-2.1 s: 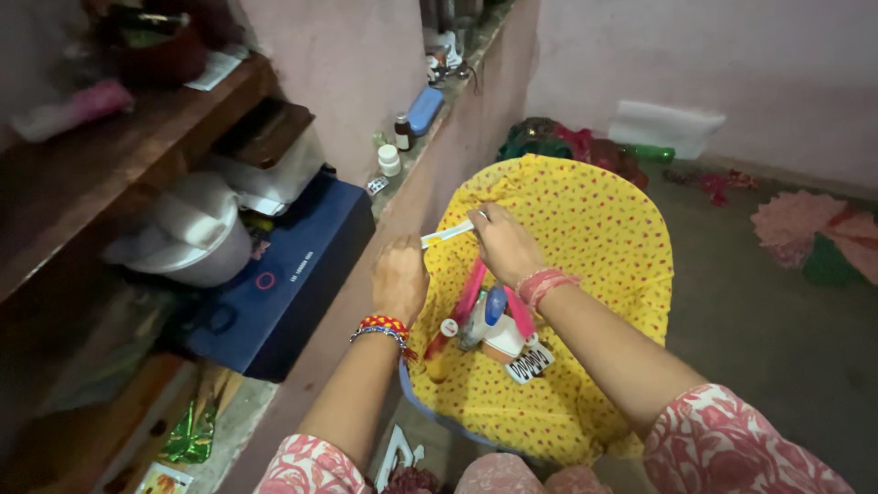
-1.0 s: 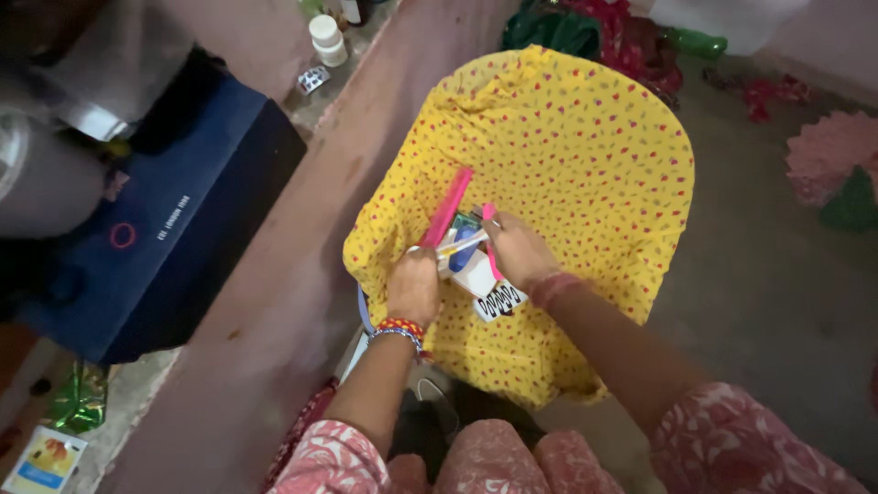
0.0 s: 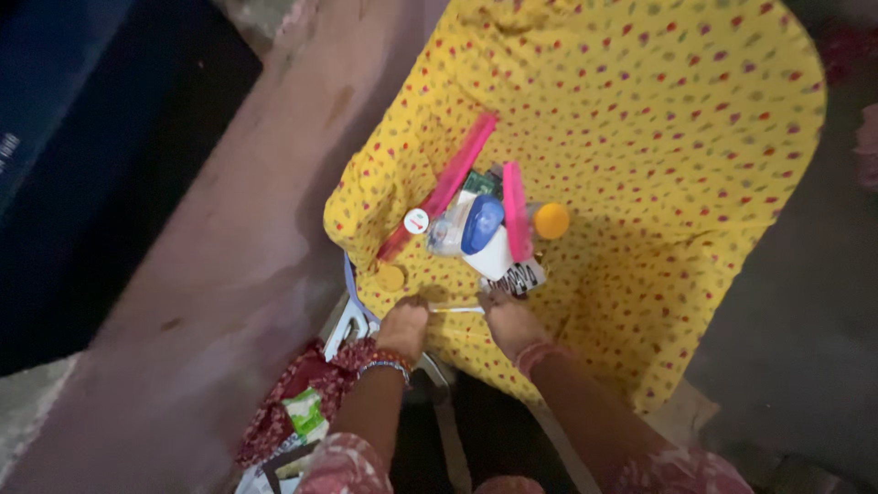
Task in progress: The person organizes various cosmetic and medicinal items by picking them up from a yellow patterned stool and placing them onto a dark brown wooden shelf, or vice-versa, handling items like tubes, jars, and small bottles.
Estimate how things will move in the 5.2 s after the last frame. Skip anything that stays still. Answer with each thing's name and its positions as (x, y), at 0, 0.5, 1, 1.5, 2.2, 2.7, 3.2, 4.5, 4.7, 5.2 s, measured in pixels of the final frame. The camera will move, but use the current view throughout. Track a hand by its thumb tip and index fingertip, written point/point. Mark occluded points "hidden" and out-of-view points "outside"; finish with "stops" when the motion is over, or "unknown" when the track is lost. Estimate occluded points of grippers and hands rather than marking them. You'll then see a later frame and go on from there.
white tube with orange label: (457, 309) (464, 266) (466, 260) (466, 264) (455, 265) (440, 290) (446, 319) stops
left hand: (414, 326)/(418, 325) (433, 268)/(436, 255) (437, 258)/(439, 236) (439, 260)/(441, 240) (432, 280)/(436, 252) (409, 316)/(413, 280) (410, 344)/(405, 305) (292, 281)/(265, 231) (231, 263)/(198, 204) outside
right hand: (492, 312)/(483, 295) (489, 260)/(487, 263) (494, 279)/(487, 261) (496, 281)/(489, 263) (469, 282)/(471, 272) (454, 309)/(453, 291) (451, 329)/(449, 307) (344, 289)/(324, 237) (279, 266)/(257, 203) outside

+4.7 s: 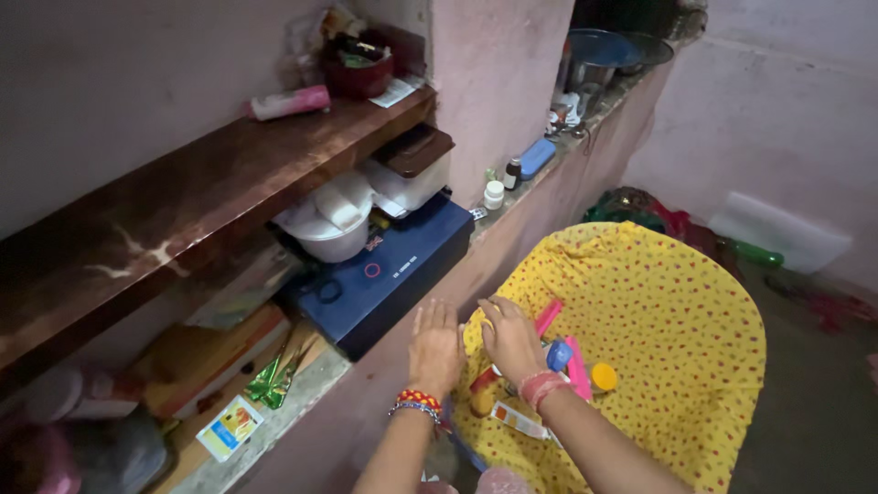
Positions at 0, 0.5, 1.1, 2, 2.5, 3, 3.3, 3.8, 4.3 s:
pink and white cylindrical bottle: (289, 103) (289, 103) (289, 103) (289, 103) (289, 103) (289, 103) (279, 113) (285, 118) (277, 126)
left hand: (461, 326)/(450, 303) (427, 293)/(413, 269) (378, 260)/(358, 227) (303, 180)/(279, 141) (287, 157)/(255, 118) (283, 144)/(260, 108) (283, 141)/(262, 108) (273, 137)/(251, 97) (250, 142)/(236, 107)
right hand: (486, 327)/(483, 302) (447, 296)/(440, 267) (387, 255)/(379, 223) (314, 177)/(302, 140) (292, 160)/(282, 123) (282, 140)/(269, 108) (281, 136)/(267, 112) (287, 128)/(269, 93) (289, 126)/(275, 102)

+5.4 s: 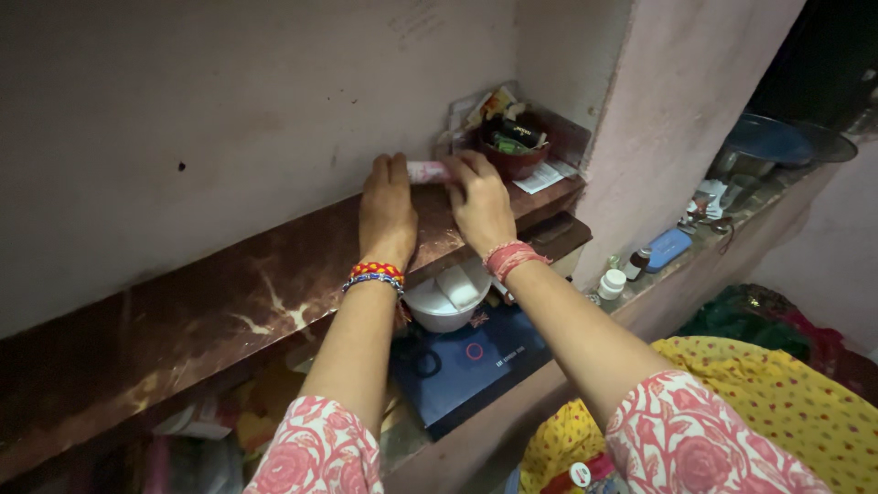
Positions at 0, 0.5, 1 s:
pink and white cylindrical bottle: (427, 172) (437, 182) (442, 201)
left hand: (398, 199)/(400, 156) (412, 193)/(410, 166) (416, 212)/(415, 183)
right hand: (454, 184)/(446, 158) (460, 192)/(457, 167) (470, 216)/(464, 187)

